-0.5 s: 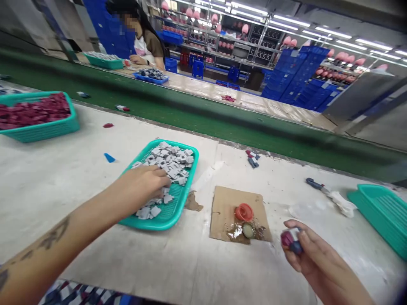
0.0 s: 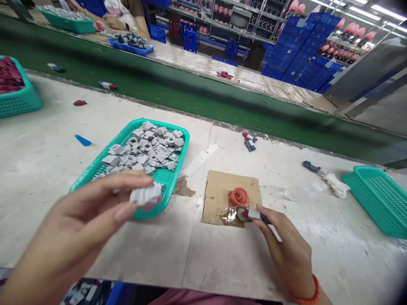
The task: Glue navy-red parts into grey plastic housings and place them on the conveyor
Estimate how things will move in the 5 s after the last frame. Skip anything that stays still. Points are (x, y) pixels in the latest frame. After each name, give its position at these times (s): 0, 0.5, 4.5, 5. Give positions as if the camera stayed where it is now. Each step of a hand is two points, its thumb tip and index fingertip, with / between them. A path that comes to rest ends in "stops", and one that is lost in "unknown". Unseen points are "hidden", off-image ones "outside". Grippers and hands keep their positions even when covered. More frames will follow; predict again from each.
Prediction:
navy-red part: hidden hidden (266, 215) (251, 215)
right hand: (259, 223)/(258, 210) (257, 223)/(254, 208) (276, 220)/(271, 205) (258, 223)/(251, 208)

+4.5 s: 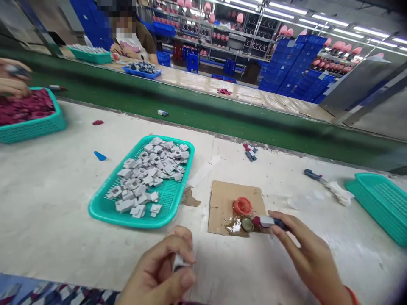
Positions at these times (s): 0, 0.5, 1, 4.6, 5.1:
navy-red part: (269, 223) (255, 224) (265, 224) hidden hidden
navy-red part: hidden hidden hidden (135, 104) (229, 102)
right hand: (279, 228)/(273, 213) (262, 231)/(254, 217) (274, 234)/(269, 219) (129, 106)/(134, 103) (237, 96)/(218, 93)

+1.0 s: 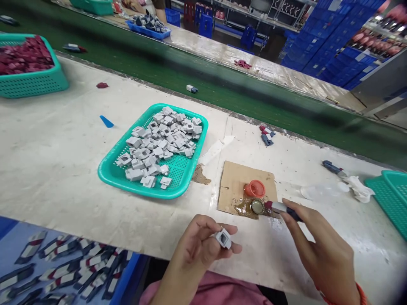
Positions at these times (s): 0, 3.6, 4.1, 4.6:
navy-red part: hidden (143, 66) (263, 62) (311, 214)
right hand: (291, 220)/(289, 205) (136, 67)/(141, 65) (277, 53)/(251, 47) (316, 216)/(309, 200)

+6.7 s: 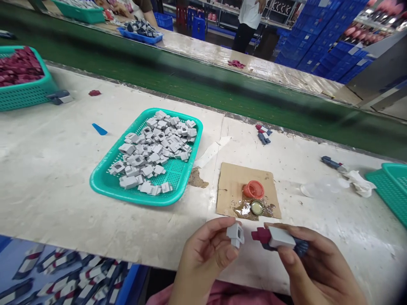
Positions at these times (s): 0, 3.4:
grey plastic housing: (155, 191) (198, 237)
navy-red part: (263, 137) (270, 210)
left hand: (243, 244)/(232, 222) (198, 233)/(200, 225)
right hand: (276, 248)/(287, 236) (272, 217)/(268, 205)

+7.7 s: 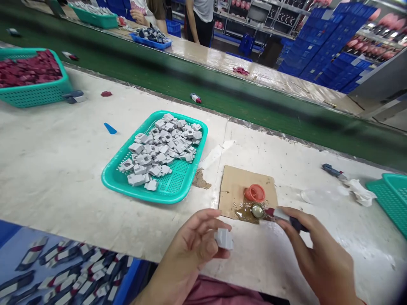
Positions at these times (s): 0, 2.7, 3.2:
navy-red part: (196, 98) hidden (254, 115)
right hand: (283, 223)/(282, 211) (241, 109)/(239, 111) (250, 97)/(251, 105)

